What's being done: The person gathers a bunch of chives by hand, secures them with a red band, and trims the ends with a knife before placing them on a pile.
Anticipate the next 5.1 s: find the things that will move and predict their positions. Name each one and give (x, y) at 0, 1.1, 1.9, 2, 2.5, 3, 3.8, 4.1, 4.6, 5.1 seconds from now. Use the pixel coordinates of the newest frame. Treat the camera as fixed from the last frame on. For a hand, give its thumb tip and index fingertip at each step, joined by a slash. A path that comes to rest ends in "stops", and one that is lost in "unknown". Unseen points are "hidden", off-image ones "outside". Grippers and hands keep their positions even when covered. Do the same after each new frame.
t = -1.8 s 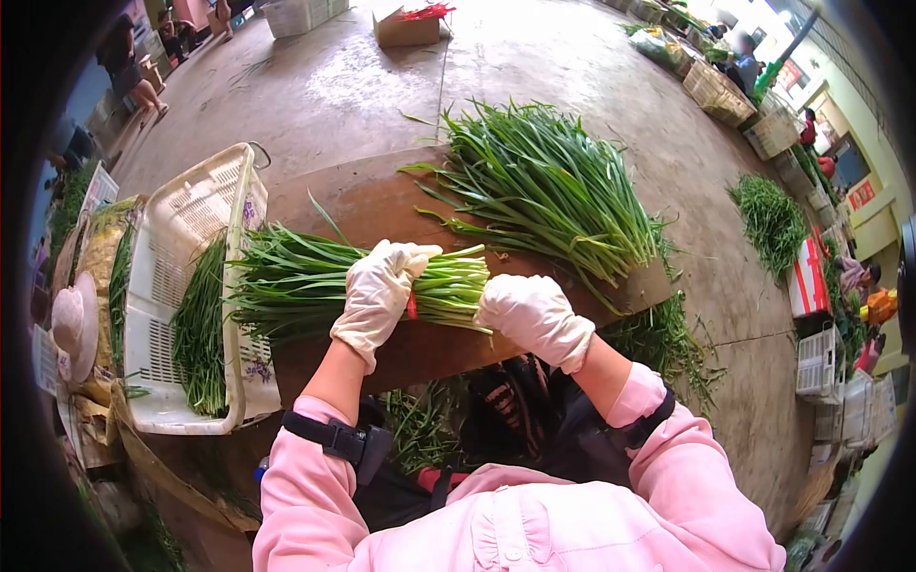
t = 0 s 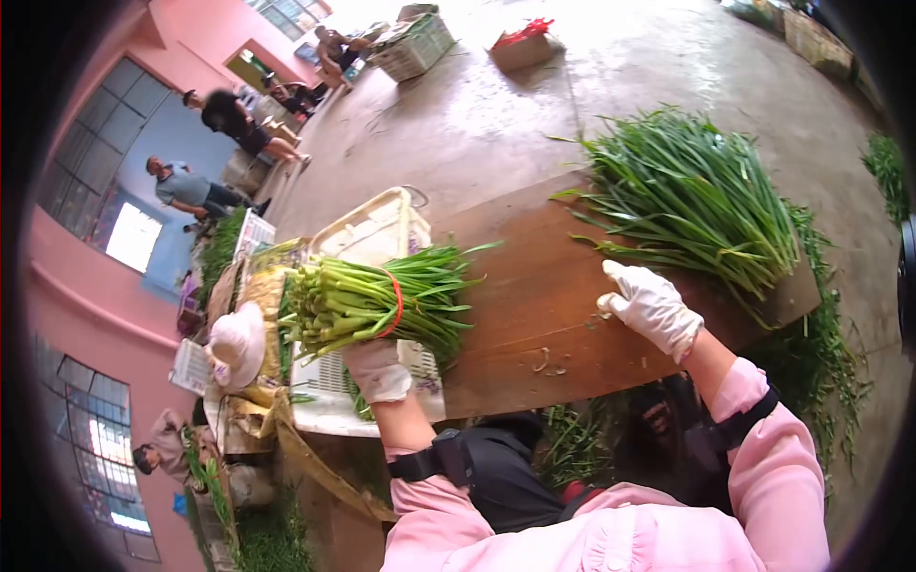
tied bunch of green chives: (379, 300) (398, 379) (427, 374) (420, 370) (441, 380) (411, 418) (476, 344) (405, 257) (521, 317) (519, 311)
red band: (396, 303) (371, 388) (412, 383) hidden hidden hidden (454, 340) (395, 320) (477, 313) (539, 307)
left hand: (381, 292)/(360, 273) (344, 364)/(360, 323) (373, 354)/(385, 310) (382, 353)/(394, 309) (404, 339)/(422, 304) unknown
right hand: (603, 303)/(610, 265) (399, 452)/(391, 418) (410, 446)/(406, 428) (397, 426)/(396, 410) (398, 436)/(425, 412) (391, 436)/(422, 424) (823, 313)/(837, 254) (764, 304)/(783, 255) (630, 303)/(631, 265) (579, 344)/(583, 300)

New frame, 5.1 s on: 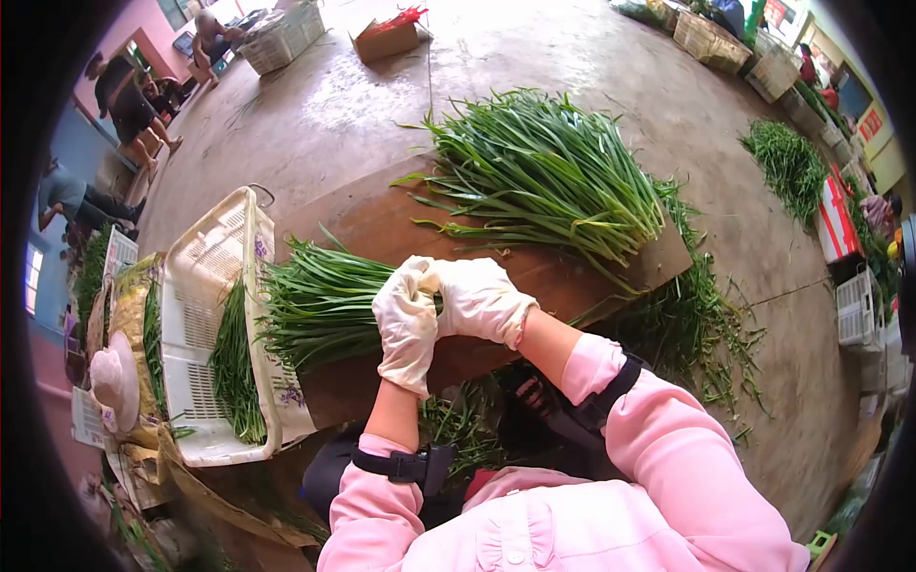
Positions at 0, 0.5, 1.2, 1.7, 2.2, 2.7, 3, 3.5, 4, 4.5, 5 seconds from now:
red band: (377, 305) (430, 287) (436, 288) (432, 298) (430, 294) (427, 290) (424, 309) (426, 303) (431, 317) (431, 312) (426, 304)
left hand: (422, 281)/(426, 264) (440, 288)/(423, 274) (431, 295)/(426, 317) (410, 290)/(410, 281) (423, 289)/(426, 298) (417, 280)/(424, 291) (418, 279)/(423, 287) (417, 286)/(420, 290) (425, 293)/(426, 296) (424, 294)/(425, 298) (407, 280)/(417, 287)
right hand: (429, 332)/(427, 285) (434, 328)/(435, 284) (432, 326)/(441, 287) (431, 327)/(438, 284) (433, 329)/(435, 282) (435, 318)/(429, 261) (428, 283)/(421, 267) (427, 271)/(427, 273) (427, 277)/(429, 274) (427, 269)/(429, 267) (441, 281)/(449, 281)

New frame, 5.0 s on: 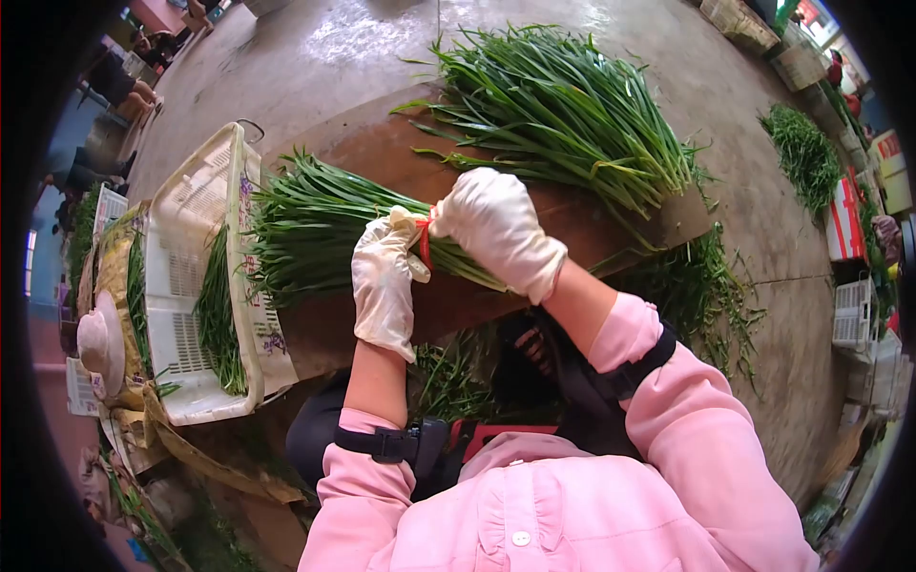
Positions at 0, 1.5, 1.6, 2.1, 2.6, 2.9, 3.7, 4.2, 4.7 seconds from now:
tied bunch of green chives: (355, 229) (333, 226) (327, 228) (352, 233) (334, 226) stops
left hand: (404, 212)/(415, 221) (431, 208)/(433, 184) (425, 206)/(421, 185) (431, 246)/(392, 232) (248, 135)/(363, 88) (317, 125)/(417, 103) (532, 251)/(515, 230) (580, 218)/(572, 216) (621, 245)/(605, 210)
right hand: (444, 215)/(452, 216) (430, 237)/(433, 200) (439, 233)/(444, 203) (417, 197)/(433, 200) (430, 160)/(429, 167) (370, 280)/(378, 270) (475, 135)/(461, 108) (534, 102)/(557, 88) (549, 104)/(593, 85)

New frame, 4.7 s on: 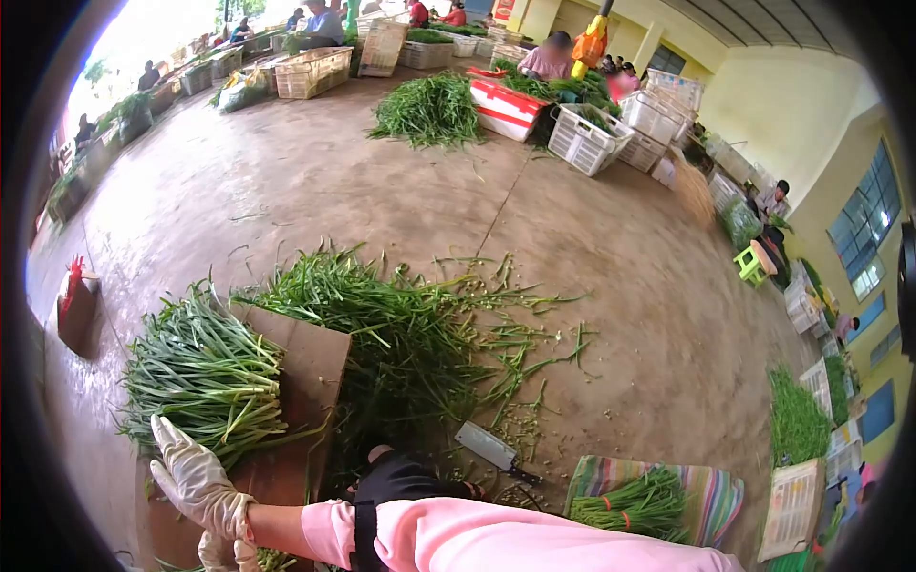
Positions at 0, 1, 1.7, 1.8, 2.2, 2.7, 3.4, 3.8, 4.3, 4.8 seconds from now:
tied bunch of green chives: (269, 561) outside outside outside outside outside outside outside outside outside
left hand: (241, 541)/(220, 524) outside outside outside outside unknown
right hand: (160, 461)/(159, 411) (153, 465)/(160, 466) outside outside/(215, 570) outside/(218, 569) outside (203, 540)/(183, 526) outside (228, 570)/(219, 557) outside/(222, 568)

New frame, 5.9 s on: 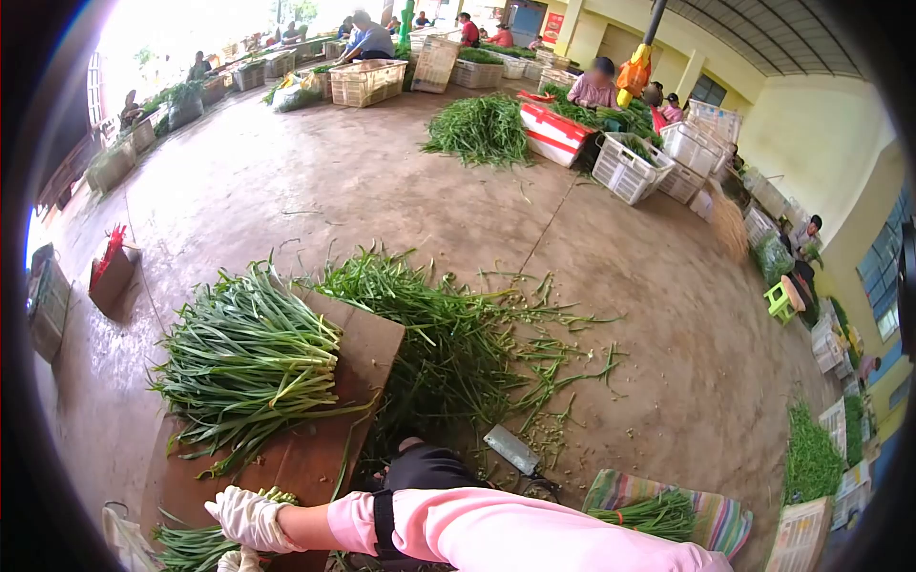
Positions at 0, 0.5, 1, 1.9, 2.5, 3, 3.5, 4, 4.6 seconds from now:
tied bunch of green chives: (208, 543) (206, 540) (213, 548) (227, 551) (221, 558) (208, 568) (218, 560) stops
left hand: (243, 546)/(253, 559) (237, 548)/(240, 547) (237, 550)/(239, 551) (211, 538)/(197, 527) (250, 549)/(251, 556) (229, 533)/(230, 541) (241, 550)/(245, 558) (245, 549)/(250, 559) (231, 550)/(245, 570)
right hand: (232, 519)/(222, 503) (231, 524)/(230, 516) (244, 526)/(243, 518) (233, 532)/(234, 527) (238, 535)/(223, 528) (244, 554)/(237, 548) (233, 536)/(217, 537) (234, 534)/(233, 531) (235, 532)/(235, 525)

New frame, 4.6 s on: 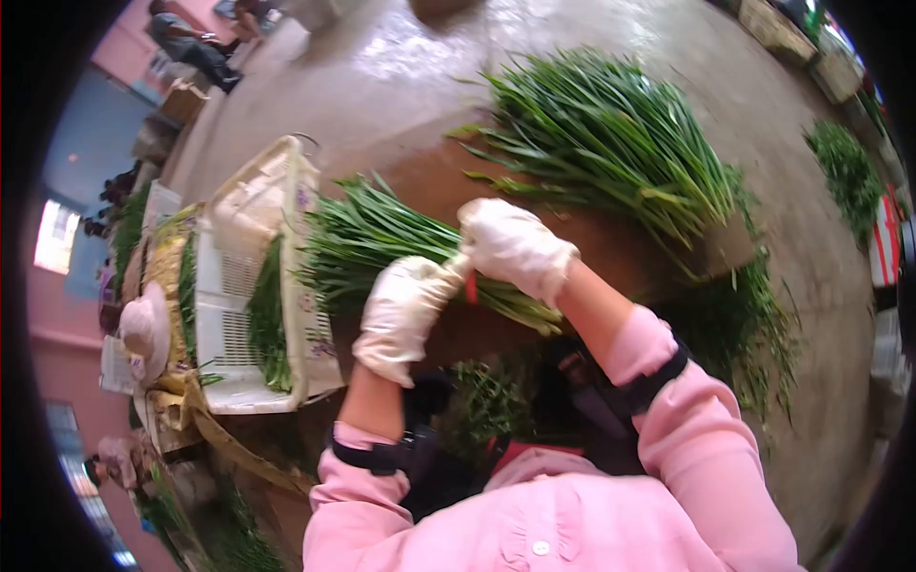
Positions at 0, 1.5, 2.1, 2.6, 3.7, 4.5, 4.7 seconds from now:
tied bunch of green chives: (408, 255) (478, 264) (498, 235) (465, 248) (440, 241) (522, 218) (519, 236)
red band: (471, 286) hidden hidden (511, 236) hidden hidden hidden
steel cleaver knife: (692, 425) (692, 425) (665, 420) (683, 426) hidden (814, 392) (846, 372)
left hand: (464, 263)/(446, 290) (517, 318)/(575, 229) (569, 272)/(563, 181) (535, 270)/(489, 164) (571, 173)/(520, 181) (512, 246)/(529, 155) (512, 269)/(526, 169)
right hand: (472, 249)/(479, 244) (711, 379)/(708, 374) (649, 447)/(654, 453) (667, 448)/(666, 453) (679, 451)/(684, 459) (781, 439)/(773, 434) (809, 412)/(806, 409)

